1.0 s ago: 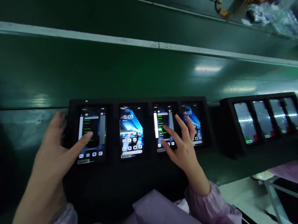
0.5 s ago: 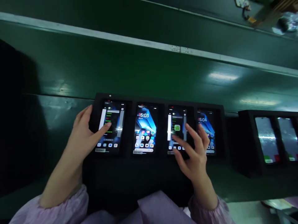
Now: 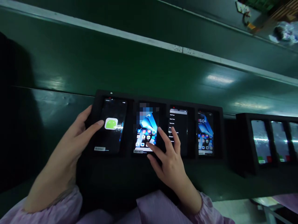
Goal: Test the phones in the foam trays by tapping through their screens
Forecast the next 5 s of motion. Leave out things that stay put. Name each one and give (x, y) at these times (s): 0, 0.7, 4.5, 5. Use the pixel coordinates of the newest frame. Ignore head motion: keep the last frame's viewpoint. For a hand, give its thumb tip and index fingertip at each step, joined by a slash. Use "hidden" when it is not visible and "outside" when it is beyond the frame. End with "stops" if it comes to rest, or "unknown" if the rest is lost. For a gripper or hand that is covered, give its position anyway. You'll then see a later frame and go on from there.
right hand: (150, 152)/(146, 144) (148, 146)/(147, 135) (219, 130)/(208, 125) (213, 131)/(203, 125)

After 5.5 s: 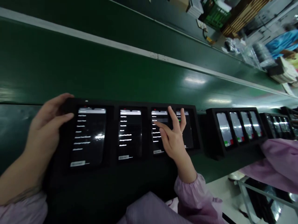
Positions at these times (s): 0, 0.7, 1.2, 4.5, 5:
right hand: (161, 127)/(153, 121) (154, 130)/(144, 122) (166, 139)/(153, 137) (194, 133)/(186, 129) (178, 139)/(170, 137)

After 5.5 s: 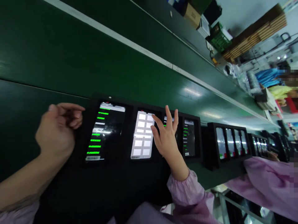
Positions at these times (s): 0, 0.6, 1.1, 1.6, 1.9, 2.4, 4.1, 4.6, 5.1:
left hand: (48, 105)/(78, 110) (54, 106)/(80, 109) (56, 106)/(80, 110) (60, 105)/(83, 109) (61, 107)/(82, 109) (60, 105)/(82, 110) (62, 109)/(83, 112) (68, 116)/(85, 112) (68, 114)/(85, 111)
right hand: (152, 125)/(151, 115) (135, 124)/(138, 112) (136, 124)/(137, 113) (135, 136)/(134, 124) (137, 147)/(132, 138) (134, 161)/(130, 155) (156, 144)/(150, 141) (157, 122)/(151, 118) (155, 122)/(150, 122)

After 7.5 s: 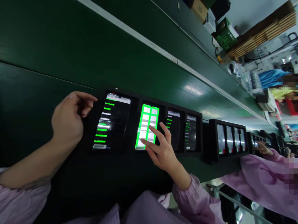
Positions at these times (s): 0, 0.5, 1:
right hand: (146, 145)/(139, 140) (162, 143)/(155, 141) (153, 137)/(146, 132)

